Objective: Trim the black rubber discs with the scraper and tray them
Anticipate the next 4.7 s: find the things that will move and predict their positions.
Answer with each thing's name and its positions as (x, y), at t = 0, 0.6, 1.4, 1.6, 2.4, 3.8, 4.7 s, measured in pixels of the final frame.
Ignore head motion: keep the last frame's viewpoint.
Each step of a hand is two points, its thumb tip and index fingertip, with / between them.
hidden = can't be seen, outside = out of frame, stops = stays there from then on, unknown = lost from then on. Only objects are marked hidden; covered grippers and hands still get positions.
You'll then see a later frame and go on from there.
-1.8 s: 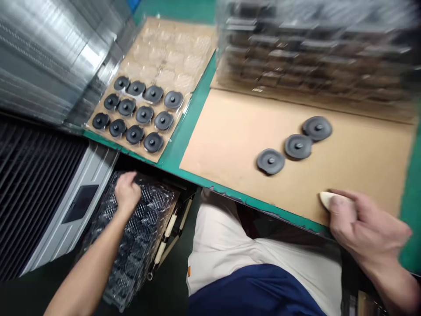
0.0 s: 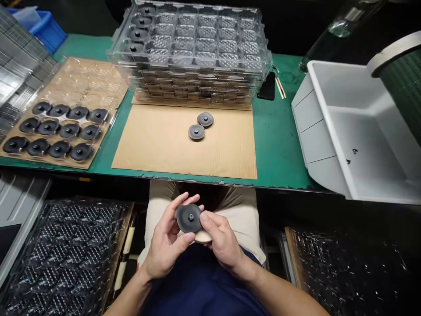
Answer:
black rubber disc: (189, 218) (176, 223) (180, 233) (180, 233) (185, 237) (186, 235) hidden
cream-colored scraper: (203, 237) (196, 211) (203, 209) (201, 214) (199, 236) (194, 223) (169, 246)
left hand: (193, 231)/(188, 196) (172, 236)/(171, 204) (164, 232)/(181, 213) (165, 233)/(180, 211) (173, 222)/(188, 217) (174, 221)/(187, 217) (181, 222)/(190, 229)
right hand: (201, 214)/(200, 234) (197, 216)/(197, 196) (206, 212)/(200, 214) (205, 218)/(197, 217) (201, 235)/(208, 243) (199, 227)/(204, 236) (180, 246)/(176, 239)

